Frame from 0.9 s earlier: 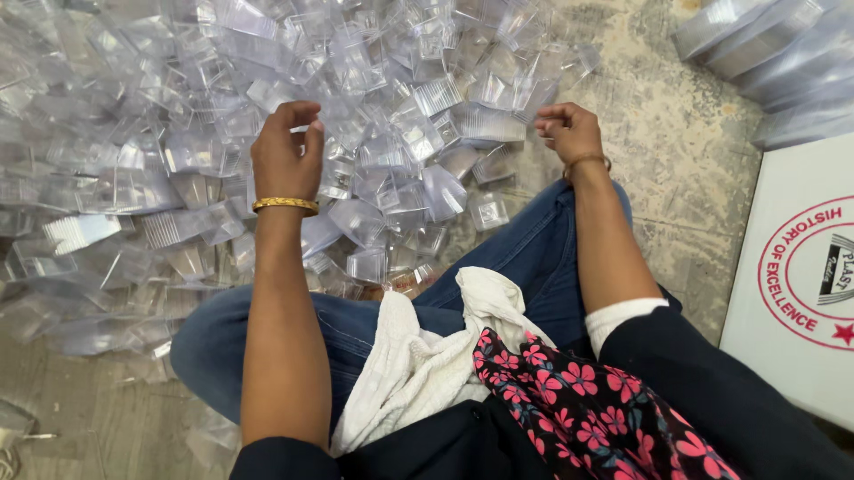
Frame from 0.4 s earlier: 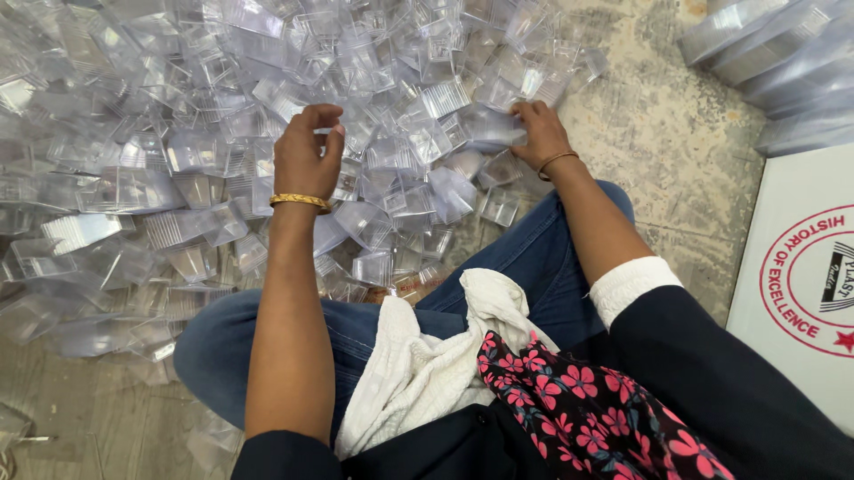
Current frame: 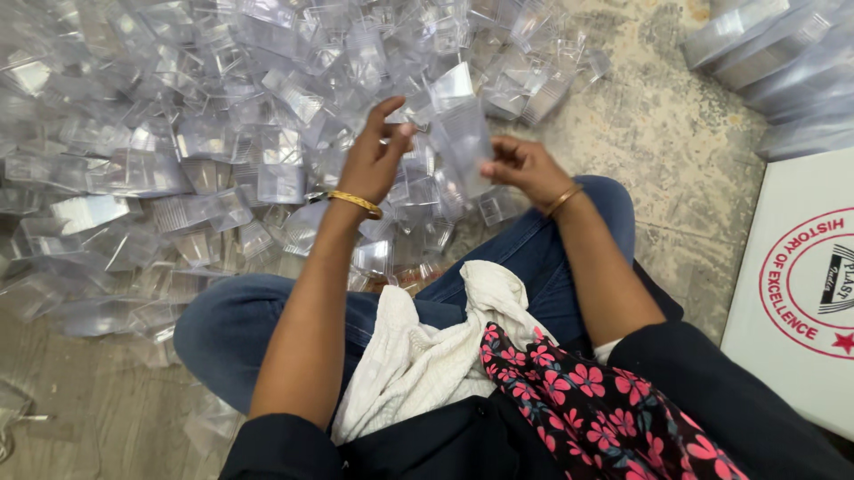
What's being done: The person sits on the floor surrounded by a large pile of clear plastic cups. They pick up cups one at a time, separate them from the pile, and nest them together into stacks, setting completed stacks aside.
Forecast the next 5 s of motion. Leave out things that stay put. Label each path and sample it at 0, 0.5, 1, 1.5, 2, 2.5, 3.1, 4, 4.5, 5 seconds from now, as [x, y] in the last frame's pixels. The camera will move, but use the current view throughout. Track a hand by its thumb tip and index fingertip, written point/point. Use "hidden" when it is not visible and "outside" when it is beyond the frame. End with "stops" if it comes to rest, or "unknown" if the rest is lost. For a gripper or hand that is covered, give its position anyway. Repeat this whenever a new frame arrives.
stack of clear plastic cups: [463, 144] [438, 153] [440, 151] [434, 157] [436, 161] [440, 158] [454, 163] [413, 129] [417, 132] [427, 137]
clear plastic cup: hidden hidden hidden hidden hidden hidden hidden [461, 175] [474, 211] [465, 234]
left hand: [407, 127]/[401, 102] [405, 118]/[413, 102] [414, 127]/[419, 108] [402, 120]/[415, 114] [402, 121]/[417, 110] [399, 123]/[409, 94] [399, 119]/[392, 95] [404, 118]/[390, 98] [408, 122]/[397, 102] [419, 130]/[409, 110]
right hand: [487, 169]/[480, 146] [474, 165]/[462, 160] [451, 192]/[461, 134] [446, 199]/[455, 129] [449, 205]/[455, 131] [457, 211]/[467, 136] [487, 178]/[470, 144] [477, 186]/[465, 148] [492, 175]/[484, 186] [449, 184]/[444, 166]

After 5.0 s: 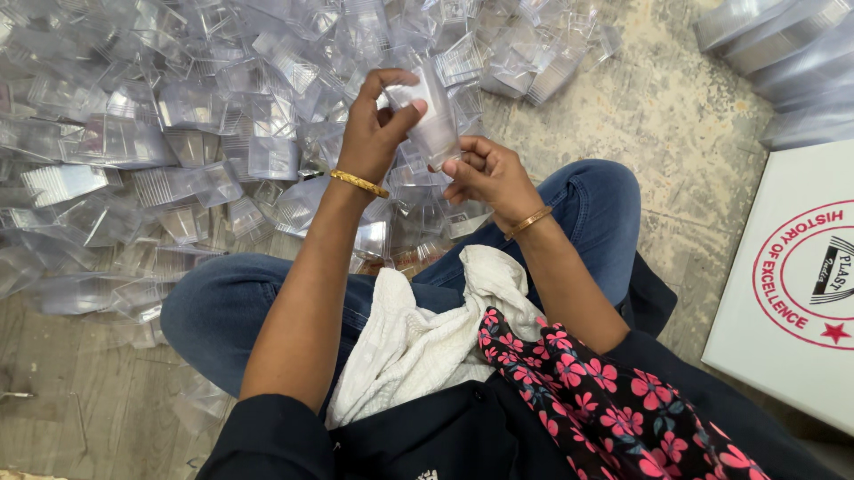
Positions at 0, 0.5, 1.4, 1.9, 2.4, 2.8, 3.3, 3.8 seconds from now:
clear plastic cup: hidden hidden [447, 156] [469, 149] [506, 157] [484, 153] [401, 128] [446, 177]
left hand: [421, 106]/[410, 84] [401, 86]/[389, 66] [409, 91]/[402, 74] [435, 114]/[437, 87] [485, 186]/[480, 110] [480, 160]/[483, 130] [396, 88]/[413, 94] [464, 142]/[460, 140]
right hand: [450, 164]/[445, 145] [459, 168]/[452, 153] [449, 162]/[444, 145] [469, 161]/[462, 139] [515, 128]/[521, 113] [505, 138]/[492, 134] [599, 197]/[599, 174] [637, 388]/[682, 372]

